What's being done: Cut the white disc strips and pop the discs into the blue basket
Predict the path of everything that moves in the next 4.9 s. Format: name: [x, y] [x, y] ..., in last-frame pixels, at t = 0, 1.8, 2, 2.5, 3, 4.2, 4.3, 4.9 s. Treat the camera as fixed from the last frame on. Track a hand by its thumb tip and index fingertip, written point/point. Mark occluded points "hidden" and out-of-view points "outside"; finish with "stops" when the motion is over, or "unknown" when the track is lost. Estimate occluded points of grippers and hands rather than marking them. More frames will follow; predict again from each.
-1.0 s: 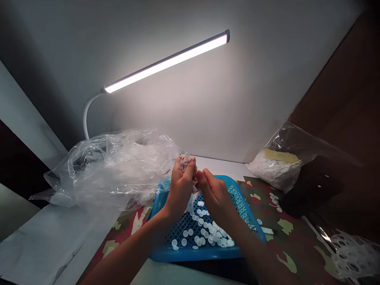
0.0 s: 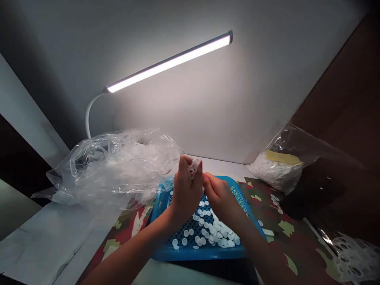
white perforated disc strip: [194, 169] hidden [185, 196] [213, 198] [199, 207] [193, 185] [197, 195] [206, 194]
right hand: [202, 175]/[205, 192] [205, 211]/[196, 180] [200, 203]/[191, 180] [217, 177]/[214, 180] [211, 170]/[220, 189] [229, 166]/[237, 185] [212, 178]/[224, 198] [224, 173]/[237, 195]

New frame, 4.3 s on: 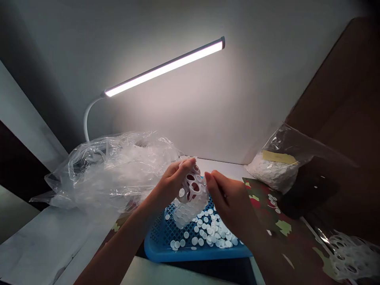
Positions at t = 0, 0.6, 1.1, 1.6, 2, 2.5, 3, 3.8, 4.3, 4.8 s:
white perforated disc strip: [192, 196] [200, 195] [199, 192] [201, 186] [189, 179] [182, 180] [189, 197] [189, 174] [190, 172] [202, 175]
left hand: [195, 159]/[195, 175] [206, 186]/[198, 183] [209, 189]/[199, 184] [203, 175]/[198, 179] [184, 170]/[180, 169] [178, 166]/[176, 165] [204, 164]/[195, 172] [202, 165]/[196, 174] [202, 164]/[195, 173] [186, 156]/[177, 159]
right hand: [207, 179]/[218, 198] [217, 174]/[230, 195] [205, 180]/[216, 200] [216, 163]/[210, 180] [251, 154]/[252, 179] [199, 182]/[215, 195] [205, 172]/[208, 196] [204, 172]/[203, 189] [205, 172]/[208, 188] [218, 162]/[227, 179]

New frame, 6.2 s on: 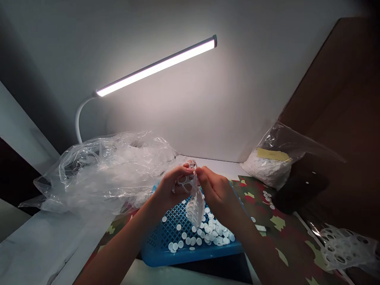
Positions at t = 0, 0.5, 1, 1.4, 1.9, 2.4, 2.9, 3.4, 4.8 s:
white perforated disc strip: [193, 193] [193, 191] [187, 190] [198, 190] [186, 189] [187, 199] [188, 214] [181, 208] [188, 214]
left hand: [192, 171]/[186, 174] [201, 177]/[189, 182] [197, 168]/[184, 172] [202, 171]/[195, 184] [188, 159]/[186, 170] [195, 166]/[191, 178] [184, 196]/[180, 199] [187, 203]/[181, 207] [171, 236]/[181, 218]
right hand: [198, 171]/[202, 189] [199, 170]/[186, 185] [198, 171]/[197, 185] [202, 170]/[205, 182] [193, 176]/[195, 191] [199, 195]/[199, 202] [215, 225]/[208, 232] [213, 218]/[212, 216] [208, 221]/[195, 221]

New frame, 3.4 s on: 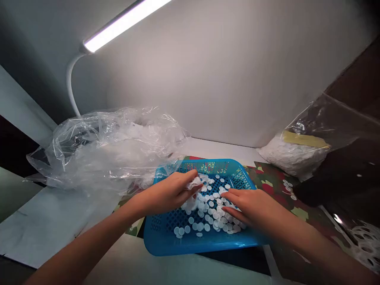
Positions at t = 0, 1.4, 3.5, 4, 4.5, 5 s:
white perforated disc strip: [195, 194] [198, 198] [204, 203] [189, 196] [199, 205] [191, 201]
left hand: [202, 189]/[194, 193] [180, 219]/[191, 202] [177, 224]/[190, 209] [179, 219]/[187, 210] [184, 224]/[190, 221] [179, 225]/[190, 217]
right hand: [228, 205]/[226, 203] [221, 208]/[207, 206] [241, 212]/[228, 216] [198, 201]/[194, 204] [230, 213]/[222, 215] [207, 210]/[202, 214]

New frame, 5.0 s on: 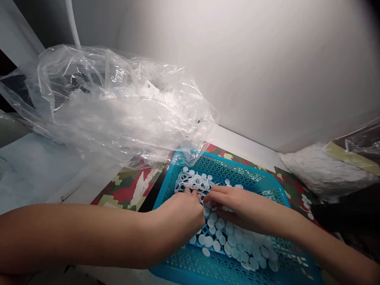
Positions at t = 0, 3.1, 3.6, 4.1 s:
white perforated disc strip: [201, 192] [202, 198] [197, 199] [201, 205]
left hand: [182, 213]/[194, 207] [190, 219]/[198, 202] unknown
right hand: [220, 207]/[213, 210] [221, 224]/[213, 222] [216, 225]/[205, 225] [233, 244]/[236, 253]

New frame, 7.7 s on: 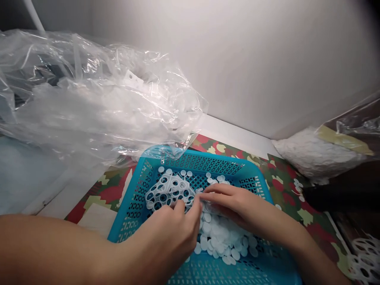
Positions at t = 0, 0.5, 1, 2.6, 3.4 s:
white perforated disc strip: [188, 199] [193, 198] [193, 199] [194, 208] [193, 208]
right hand: [217, 206]/[198, 202] [217, 205]/[207, 206] [218, 208]/[209, 212] [235, 212]/[228, 210] [253, 238]/[250, 242]

